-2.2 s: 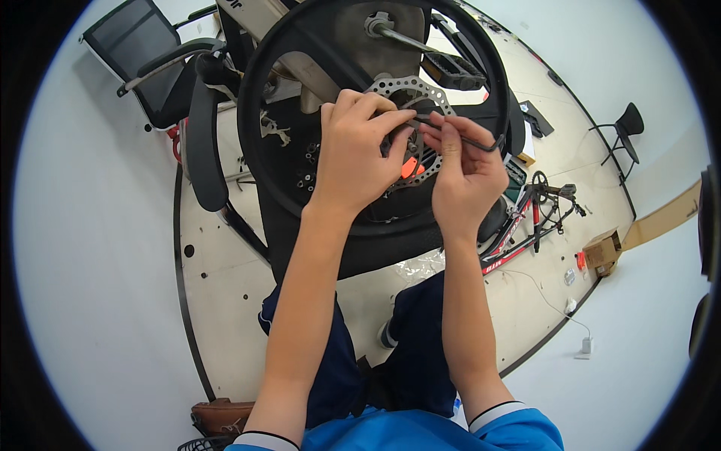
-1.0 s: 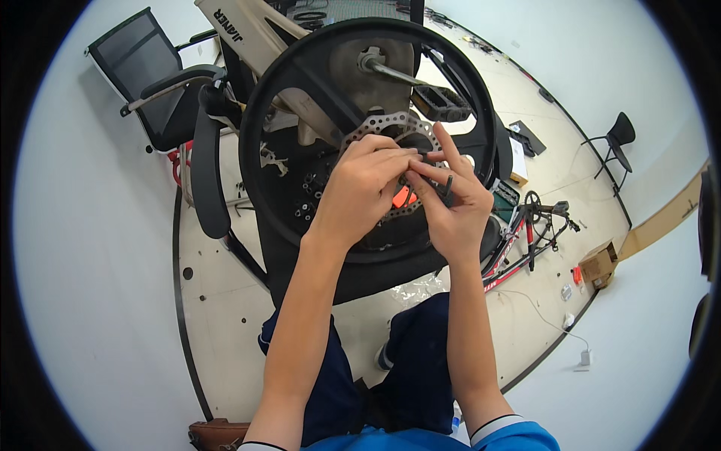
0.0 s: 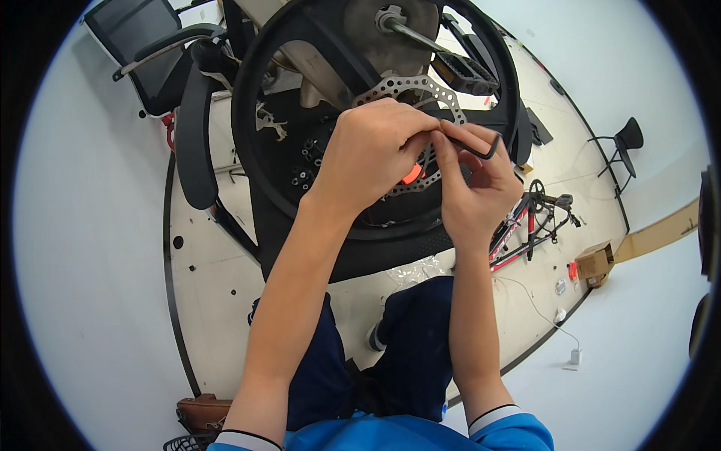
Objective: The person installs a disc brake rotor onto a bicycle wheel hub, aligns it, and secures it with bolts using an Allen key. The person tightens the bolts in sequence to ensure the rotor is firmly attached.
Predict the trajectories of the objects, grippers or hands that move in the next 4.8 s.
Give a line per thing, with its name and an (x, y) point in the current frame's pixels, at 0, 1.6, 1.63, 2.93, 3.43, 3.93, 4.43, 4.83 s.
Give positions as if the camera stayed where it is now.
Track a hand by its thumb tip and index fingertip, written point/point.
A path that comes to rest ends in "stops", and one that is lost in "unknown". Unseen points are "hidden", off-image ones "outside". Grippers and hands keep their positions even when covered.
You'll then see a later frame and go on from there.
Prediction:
black L-shaped Allen key: (467, 148) (465, 143) (463, 143) (451, 148) (460, 151) (483, 138) (476, 126) (459, 144)
left hand: (427, 136)/(431, 124) (417, 134)/(431, 108) (418, 135)/(431, 109) (411, 134)/(423, 120) (405, 140)/(420, 122) (407, 134)/(418, 121) (401, 128)/(408, 115) (404, 124)/(419, 108)
right hand: (434, 141)/(444, 124) (429, 133)/(431, 115) (429, 134)/(432, 116) (421, 134)/(442, 118) (433, 143)/(437, 127) (456, 131)/(459, 119) (445, 126)/(446, 119) (435, 140)/(435, 123)

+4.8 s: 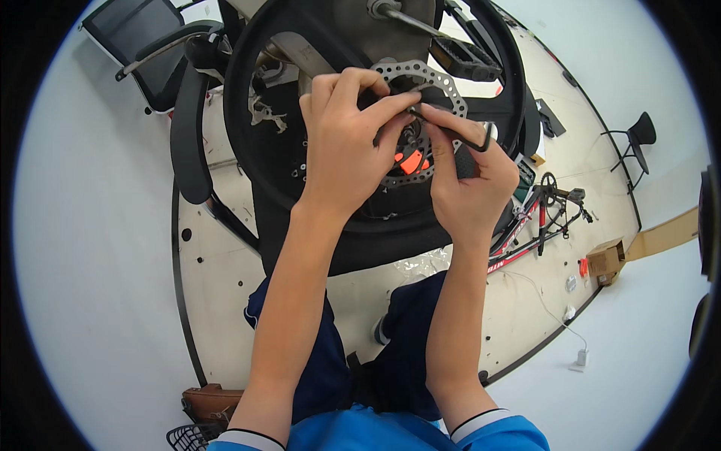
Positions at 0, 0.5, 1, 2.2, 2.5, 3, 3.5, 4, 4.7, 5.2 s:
black L-shaped Allen key: (456, 135) (446, 135) (455, 131) (505, 115) (499, 119) (476, 131) (491, 147) (509, 167) (495, 148) (463, 173)
silver perforated disc brake rotor: (406, 121) (406, 121) (406, 121) (406, 121) (406, 121) (399, 127) (420, 132) (418, 147) (400, 125) (397, 129)
left hand: (399, 116)/(414, 99) (399, 123)/(404, 111) (395, 121)/(404, 107) (407, 239)/(411, 229) (397, 197)/(399, 190) (377, 212)/(378, 204) (338, 171)/(345, 168) (372, 113)/(385, 101) (382, 110)/(361, 104) (383, 107)/(365, 107)
right hand: (431, 132)/(429, 113) (412, 129)/(423, 109) (423, 128)/(427, 108) (490, 134)/(477, 126) (485, 138)/(473, 131) (457, 138)/(449, 140) (494, 147)/(478, 147) (458, 133)/(470, 137) (448, 112)/(459, 118) (462, 182)/(465, 180)

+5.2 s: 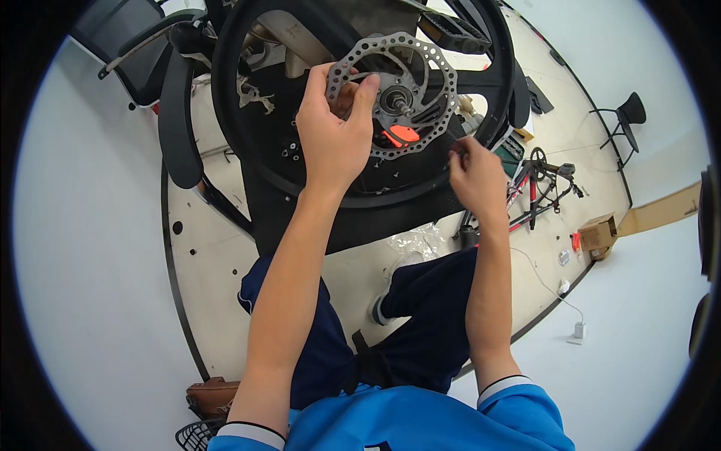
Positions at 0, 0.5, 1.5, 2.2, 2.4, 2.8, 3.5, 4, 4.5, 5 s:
left hand: (377, 77)/(358, 78) (365, 73)/(351, 73) (365, 75)/(354, 76) (354, 72)/(349, 75) (357, 73)/(350, 74) (360, 74)/(352, 75) (360, 73)/(352, 72) (360, 74)/(355, 78) (334, 86)/(332, 84) (391, 190)/(374, 156)
right hand: (455, 153)/(458, 151) (385, 154)/(378, 142) (387, 188)/(403, 174) (379, 191)/(383, 182) (385, 188)/(386, 178) (384, 177)/(394, 147) (383, 167)/(388, 152) (369, 188)/(371, 185) (374, 192)/(376, 186) (370, 181)/(362, 169)

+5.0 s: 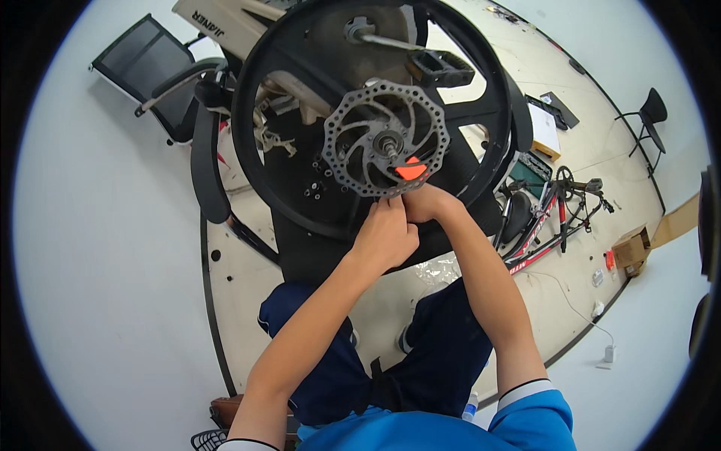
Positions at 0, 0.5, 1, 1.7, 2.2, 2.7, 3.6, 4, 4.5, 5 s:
left hand: (408, 224)/(392, 192) (423, 227)/(404, 201) (423, 225)/(396, 198) (425, 223)/(410, 197) (420, 211)/(421, 191) (424, 211)/(426, 212) (423, 214)/(424, 212) (422, 209)/(424, 207) (416, 195)/(422, 189) (428, 215)/(425, 203)
right hand: (391, 215)/(383, 204) (407, 216)/(387, 195) (405, 211)/(394, 206) (403, 204)/(394, 193) (418, 191)/(407, 180) (438, 191)/(431, 185) (436, 191)/(431, 188) (433, 192)/(430, 188) (432, 191)/(427, 187) (447, 186)/(444, 175)

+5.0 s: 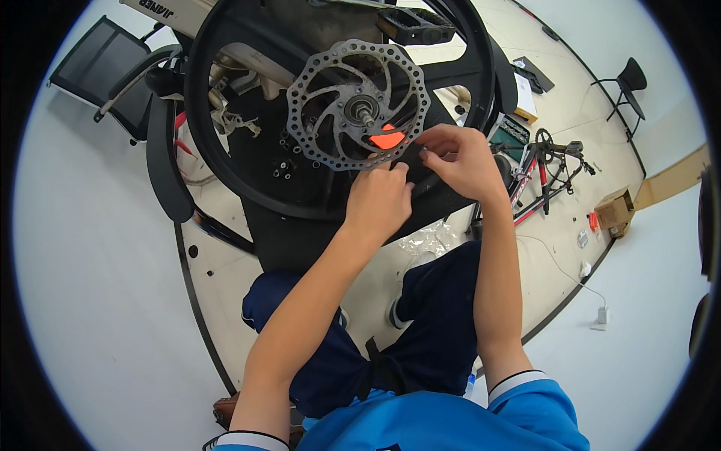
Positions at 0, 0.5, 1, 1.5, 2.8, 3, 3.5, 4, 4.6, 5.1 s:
small silver axle nut: hidden (395, 126) (388, 117) (376, 120) stops
left hand: (406, 185)/(402, 172) (357, 145)/(362, 160) (357, 141)/(367, 162) (361, 139)/(374, 157) (362, 142)/(380, 154) (361, 145)/(376, 153) (356, 146)/(366, 156) stops
right hand: (425, 153)/(421, 142) (402, 130)/(409, 118) (401, 123)/(403, 110) (396, 127)/(395, 111) (386, 125)/(392, 118) (384, 124)/(389, 117) (383, 124)/(392, 119) (385, 128)/(387, 115) (383, 118)/(392, 113) (391, 125)/(392, 114)

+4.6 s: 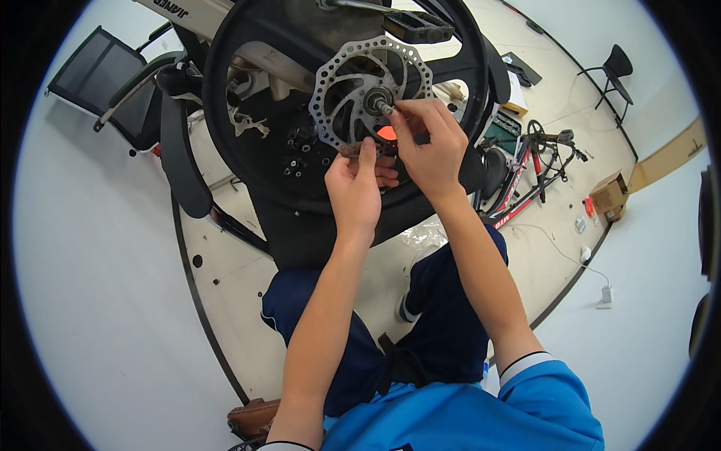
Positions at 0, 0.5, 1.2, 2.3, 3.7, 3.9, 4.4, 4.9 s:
black L-shaped Allen key: hidden hidden hidden hidden (446, 169) (443, 169) (432, 171) (425, 192)
left hand: (370, 137)/(378, 149) (367, 136)/(376, 149) (367, 138)/(376, 152) (374, 178)/(380, 168) (444, 182)/(443, 169) (434, 181)/(434, 170) (428, 179)/(420, 156) (420, 197)/(423, 172)
right hand: (393, 112)/(401, 107) (400, 118)/(401, 108) (432, 122)/(440, 117) (394, 156)/(391, 151) (457, 164)/(441, 168) (451, 163)/(433, 167) (440, 164)/(419, 164) (435, 185)/(424, 184)

